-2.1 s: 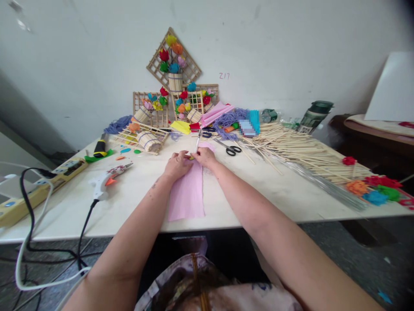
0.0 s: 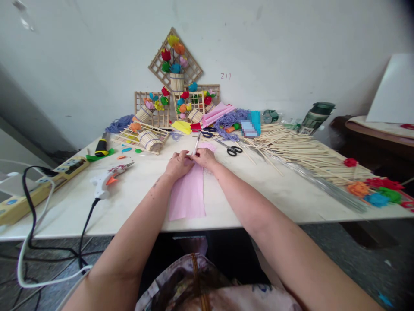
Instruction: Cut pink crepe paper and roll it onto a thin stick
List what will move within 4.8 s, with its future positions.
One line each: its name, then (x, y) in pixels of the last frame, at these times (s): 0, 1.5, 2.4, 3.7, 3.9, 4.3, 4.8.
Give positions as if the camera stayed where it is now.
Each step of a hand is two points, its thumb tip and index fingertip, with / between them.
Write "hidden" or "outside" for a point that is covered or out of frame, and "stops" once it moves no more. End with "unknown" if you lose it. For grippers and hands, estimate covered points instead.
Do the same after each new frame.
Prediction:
left hand: (192, 163)/(189, 152) (191, 163)/(187, 152) (191, 164)/(186, 150) (194, 164)/(193, 161) stops

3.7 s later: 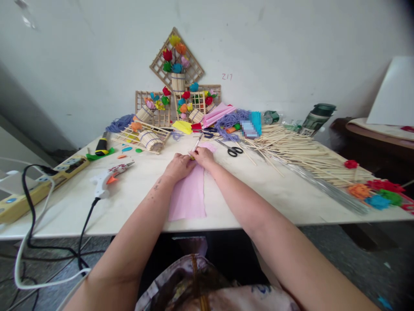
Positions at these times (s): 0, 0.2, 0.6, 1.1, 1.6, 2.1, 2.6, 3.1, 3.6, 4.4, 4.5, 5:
left hand: (194, 164)/(194, 161) (196, 164)/(195, 160) (195, 164)/(195, 161) (195, 164)/(195, 161) (195, 164)/(195, 162) (194, 164)/(195, 162) (194, 164)/(195, 163) (195, 164)/(194, 162) (193, 162)/(194, 161) (191, 160)/(190, 160) (190, 160)/(191, 161) (181, 154)/(181, 156)

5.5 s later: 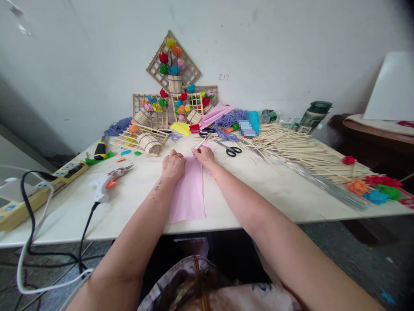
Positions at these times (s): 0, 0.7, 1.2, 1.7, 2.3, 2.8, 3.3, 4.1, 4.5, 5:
white pen: (201, 144) (200, 144) (197, 147) (196, 147) (197, 147) (201, 145) (200, 143) (194, 144) (193, 145) (192, 141)
left hand: (185, 160)/(185, 163) (185, 163)/(187, 163) (181, 165)/(178, 156) (182, 164)/(178, 157) (186, 165)/(185, 162) stops
right hand: (191, 149)/(194, 153) (190, 149)/(192, 153) (187, 153)/(187, 154) (187, 155)/(186, 156) (187, 153)/(187, 155) (192, 148)/(191, 149) (193, 146)/(191, 148) (184, 149)/(186, 154) stops

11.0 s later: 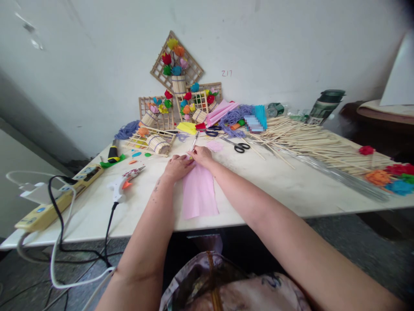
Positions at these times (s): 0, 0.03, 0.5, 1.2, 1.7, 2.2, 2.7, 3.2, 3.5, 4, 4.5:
left hand: (193, 166)/(195, 164) (193, 166)/(195, 164) (192, 166)/(194, 164) (191, 167)/(193, 164) (191, 167)/(193, 164) (191, 167)/(193, 164) (192, 164)/(188, 156) stops

